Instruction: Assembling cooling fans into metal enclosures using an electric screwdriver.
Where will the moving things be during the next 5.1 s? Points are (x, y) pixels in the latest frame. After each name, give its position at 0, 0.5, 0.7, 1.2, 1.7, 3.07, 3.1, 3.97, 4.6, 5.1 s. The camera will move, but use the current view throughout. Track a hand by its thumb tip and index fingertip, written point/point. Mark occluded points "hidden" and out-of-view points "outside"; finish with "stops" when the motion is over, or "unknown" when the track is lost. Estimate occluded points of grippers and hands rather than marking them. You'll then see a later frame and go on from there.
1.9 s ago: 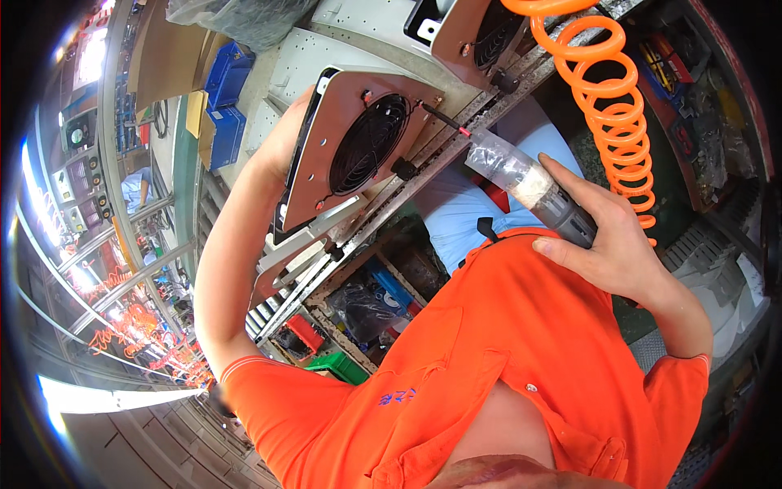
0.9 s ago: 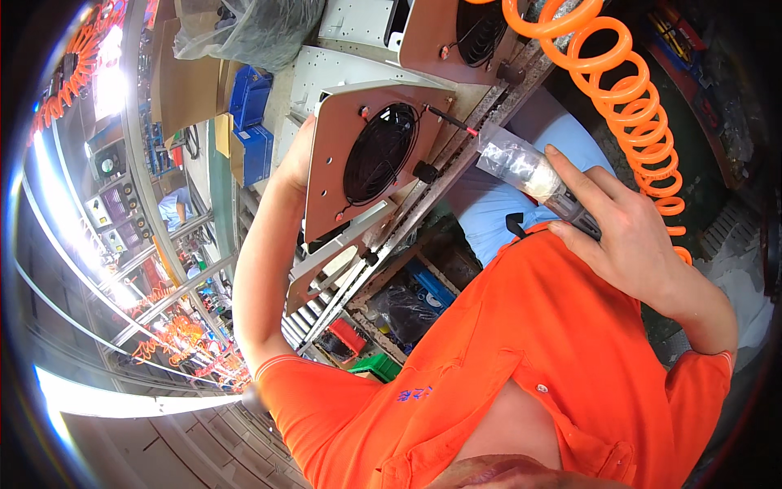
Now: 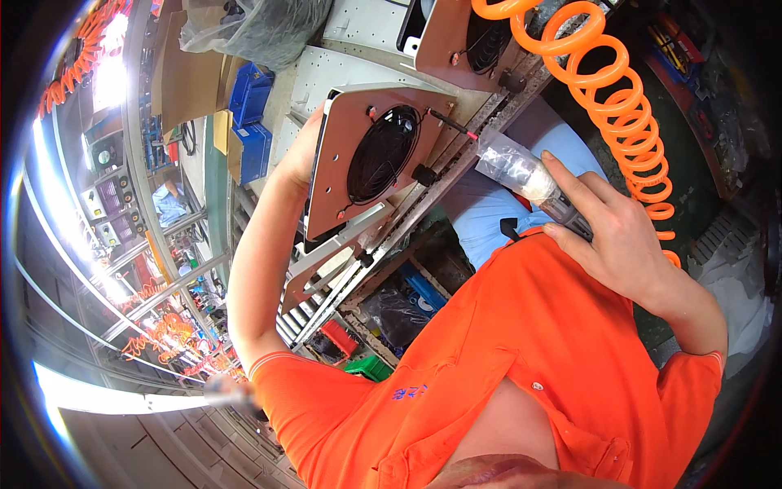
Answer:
electric screwdriver with plastic-wrapped nose: (538, 186) (537, 182) (537, 181) (545, 219) (533, 214) (593, 247) (599, 244) (515, 295) (515, 286) (518, 281)
left hand: (385, 118)/(397, 107) (382, 118)/(395, 103) (380, 113)/(391, 101) (373, 140)/(344, 104) (381, 117)/(340, 114) (379, 294)/(395, 269) (407, 277)/(422, 255) (407, 250)/(421, 238) (392, 252)/(419, 247) (394, 245)/(425, 247)
right hand: (558, 229)/(550, 156) (560, 227)/(551, 152) (559, 233)/(552, 152) (559, 289)/(565, 188) (547, 282)/(551, 179) (617, 305)/(610, 219) (624, 301)/(617, 216) (545, 336)/(519, 278) (544, 332)/(519, 265) (552, 326)/(520, 261)

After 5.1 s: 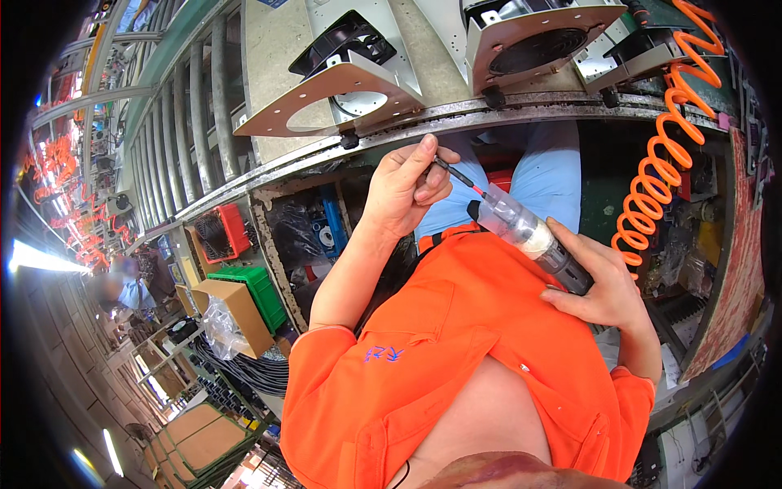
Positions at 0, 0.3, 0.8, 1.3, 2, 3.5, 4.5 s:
electric screwdriver with plastic-wrapped nose: (536, 241) (538, 242) (529, 231) (548, 226) (564, 200) (544, 218) (560, 233)
bent metal enclosure with round opening: (336, 103) (336, 103) (336, 103) (338, 100) (323, 84) stops
left hand: (424, 136)/(452, 159) (433, 136)/(458, 159) (419, 131)/(448, 139) (316, 97)/(271, 116) (221, 89)/(224, 98) (242, 253)/(241, 256) (405, 244)/(419, 220)
right hand: (548, 298)/(553, 222) (551, 293)/(554, 220) (543, 282)/(547, 210) (556, 282)/(567, 207) (566, 263)/(575, 182) (556, 283)/(547, 193) (571, 294)/(566, 217)

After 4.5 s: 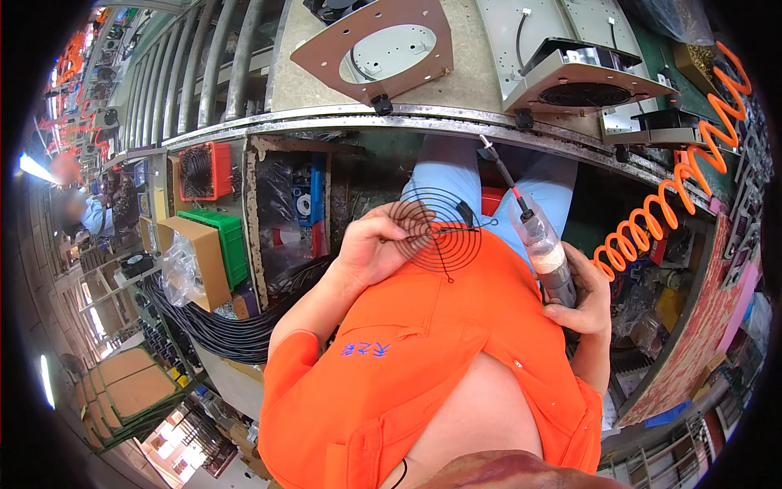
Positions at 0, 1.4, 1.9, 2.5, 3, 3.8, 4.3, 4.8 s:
electric screwdriver with plastic-wrapped nose: (546, 257) (527, 226) (529, 213) (515, 166) stops
round black wire fan guard: (436, 230) (409, 128) (411, 117) (406, 77) (440, 43) stops
black square cooling fan: (336, 6) (336, 6) (336, 6) (336, 6) (357, 5) outside (375, 5) outside
left hand: (401, 227)/(420, 208) (396, 144)/(395, 128) (395, 129)/(393, 107) (379, 97)/(372, 82) outside outside outside outside
right hand: (545, 314)/(554, 245) (522, 287)/(541, 213) (538, 274)/(533, 206) (520, 232)/(531, 163) (535, 231)/(530, 170) (526, 229)/(526, 162) (524, 225)/(528, 160) (520, 230)/(528, 164)

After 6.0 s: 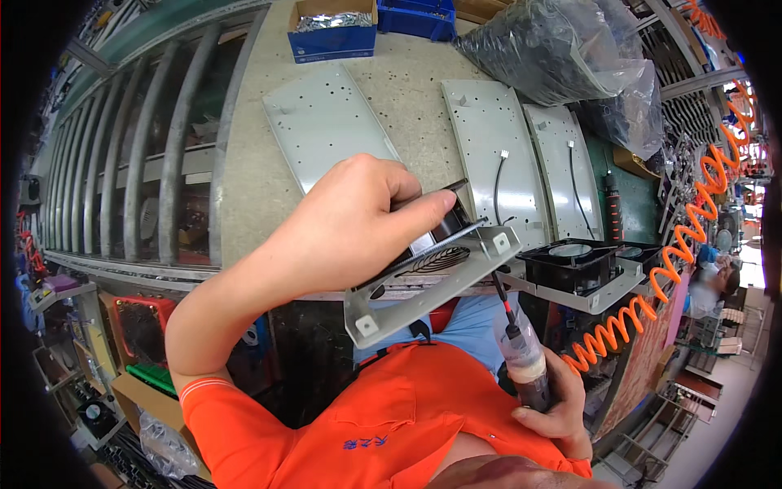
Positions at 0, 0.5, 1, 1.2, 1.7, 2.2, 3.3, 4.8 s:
electric screwdriver with plastic-wrapped nose: (527, 366) (534, 363) (534, 362) (533, 361) (525, 358) (513, 353) (508, 387) (518, 371)
bent metal enclosure with round opening: (428, 281) (428, 281) (428, 281) (428, 281) (420, 265) (374, 223) stops
black square cooling fan: (430, 227) (437, 235) (444, 235) (443, 235) (421, 233) (387, 202) (373, 210) (373, 210)
left hand: (444, 204)/(396, 229) (445, 212)/(398, 237) (449, 220)/(409, 240) (449, 219)/(407, 238) (442, 211)/(395, 233) (340, 177)/(347, 192) (428, 328)/(456, 334) (382, 281)/(370, 264)
right hand: (512, 416)/(532, 350) (516, 411)/(537, 345) (517, 410)/(536, 348) (519, 408)/(535, 345) (511, 407)/(535, 336) (504, 406)/(536, 339) (517, 421)/(518, 369) (508, 412)/(535, 350)

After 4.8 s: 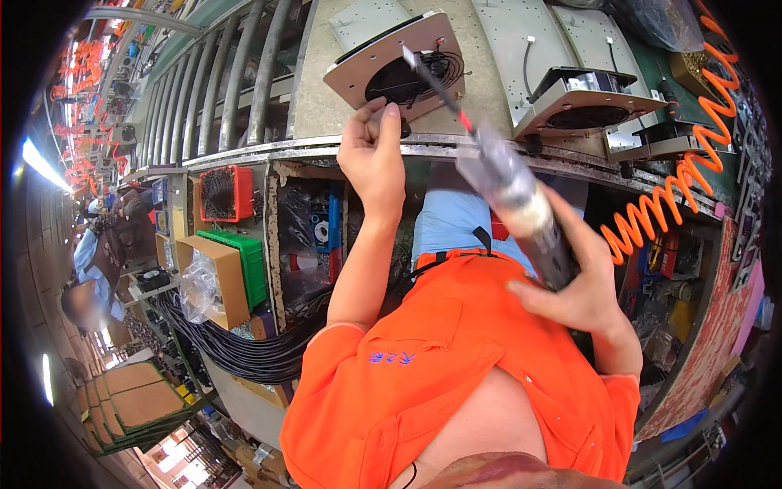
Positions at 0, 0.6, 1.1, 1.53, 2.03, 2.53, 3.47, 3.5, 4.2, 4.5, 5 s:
electric screwdriver with plastic-wrapped nose: (525, 214) (362, 1) outside (502, 181) (485, 169) (477, 232) (460, 228) (460, 226) (477, 234) (484, 223) (479, 220)
bent metal enclosure with round opening: (398, 70) (398, 70) (398, 70) (377, 68) (373, 73) (391, 87) (401, 85) (401, 84) (406, 79) stops
round black wire fan guard: (422, 77) (398, 95) (403, 92) (396, 76) (384, 76) (402, 85) (404, 82) (403, 82) (411, 84) (421, 81) (427, 84)
left hand: (396, 111)/(392, 104) (404, 103)/(397, 107) (404, 105)/(360, 86) (411, 102)/(389, 68) (394, 99)/(375, 83) (401, 92)/(381, 76) (403, 100)/(376, 68) (402, 100)/(374, 69) (384, 120)/(342, 117) (399, 117)/(385, 115) (406, 111)/(389, 121)
right hand: (517, 280)/(543, 186) (381, 78)/(387, 1) (379, 71)/outside (491, 262)/(531, 159) (483, 247)/(516, 162) (480, 299)/(499, 217) (471, 294)/(486, 217) (470, 292)/(484, 215) (483, 298)/(499, 218) (487, 285)/(504, 209) (484, 282)/(496, 205)

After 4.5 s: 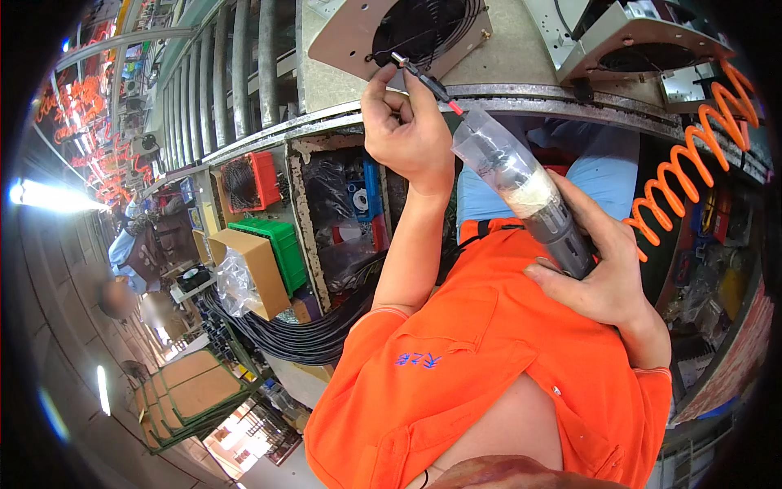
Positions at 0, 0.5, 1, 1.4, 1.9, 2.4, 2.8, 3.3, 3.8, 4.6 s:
electric screwdriver with plastic-wrapped nose: (530, 194) (524, 190) (521, 173) (515, 172) (524, 160) (521, 176) (510, 188) (495, 193) (481, 191) (557, 244)
bent metal enclosure with round opening: (403, 27) (403, 27) (403, 27) (402, 32) (407, 30) (408, 29) (414, 22) (418, 17) (422, 16) (429, 19)
black square cooling fan: (406, 24) (406, 24) (406, 24) (405, 30) (410, 29) (411, 27) (416, 20) (416, 14) (417, 9) (424, 11)
left hand: (411, 73)/(393, 73) (417, 64)/(399, 79) (415, 75)/(396, 82) (316, 64)/(362, 35) (312, 74)/(353, 35) (322, 74)/(359, 38) (322, 70)/(368, 52) (313, 68)/(373, 36) (313, 65)/(375, 44) (391, 115)/(398, 98)
right hand: (537, 270)/(554, 176) (534, 267)/(544, 171) (537, 251)/(541, 153) (531, 240)/(533, 147) (552, 230)/(542, 134) (551, 276)/(532, 168) (516, 280)/(529, 166) (502, 282)/(520, 175) (485, 284)/(511, 171) (557, 314)/(580, 219)

